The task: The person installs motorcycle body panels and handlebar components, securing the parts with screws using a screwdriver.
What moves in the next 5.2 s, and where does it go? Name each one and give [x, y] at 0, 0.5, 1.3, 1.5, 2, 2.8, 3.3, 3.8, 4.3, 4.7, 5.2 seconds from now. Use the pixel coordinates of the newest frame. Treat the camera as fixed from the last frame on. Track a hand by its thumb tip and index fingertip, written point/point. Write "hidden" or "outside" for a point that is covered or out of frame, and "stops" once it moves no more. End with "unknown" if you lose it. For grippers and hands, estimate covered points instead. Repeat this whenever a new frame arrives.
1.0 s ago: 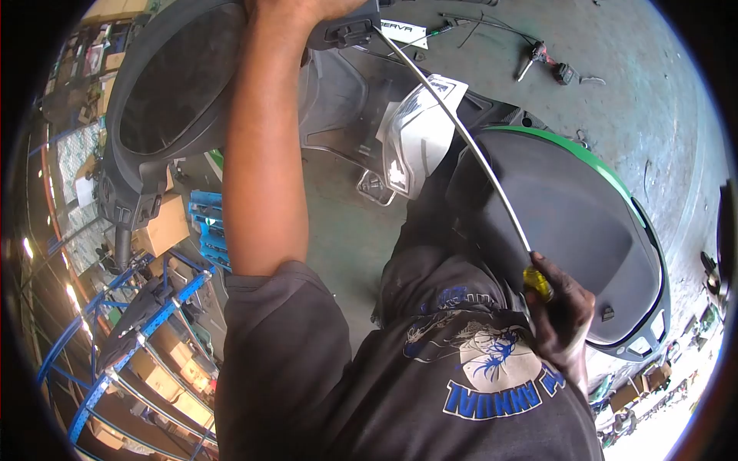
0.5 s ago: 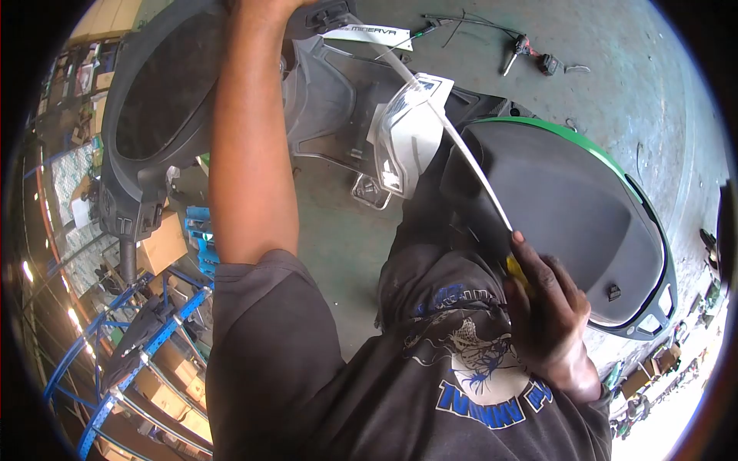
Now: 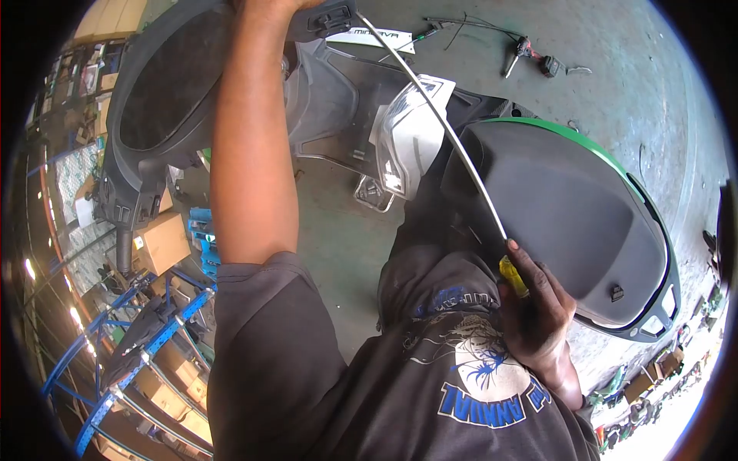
long screwdriver with yellow handle: [454, 138] [435, 139] [497, 82] [481, 104] [519, 36] [491, 17] [519, 57] [538, 43] [521, 47] outside [515, 17]
left hand: outside outside outside outside outside outside [335, 36]/[307, 34] [338, 29]/[320, 33] stops
right hand: [511, 281]/[519, 237] [481, 288]/[490, 239] [580, 229]/[571, 176] [563, 238]/[558, 190] [618, 91]/[604, 69] [585, 33]/[558, 6] [627, 149]/[614, 92] [664, 188]/[659, 115] [662, 216]/[662, 130] unknown

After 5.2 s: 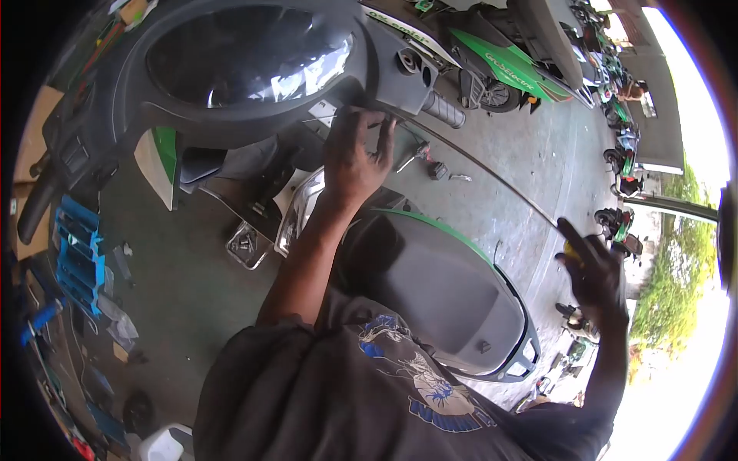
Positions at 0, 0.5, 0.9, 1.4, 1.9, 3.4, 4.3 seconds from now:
long screwdriver with yellow handle: [496, 175] [490, 74] [511, 157] [521, 87] [520, 90] [529, 149] [558, 140]
right hand: [566, 255]/[566, 215] [635, 135]/[620, 107] [591, 231]/[589, 191] [629, 126]/[615, 102] [630, 149]/[607, 120] [663, 240]/[670, 211] [701, 142]/[696, 163]

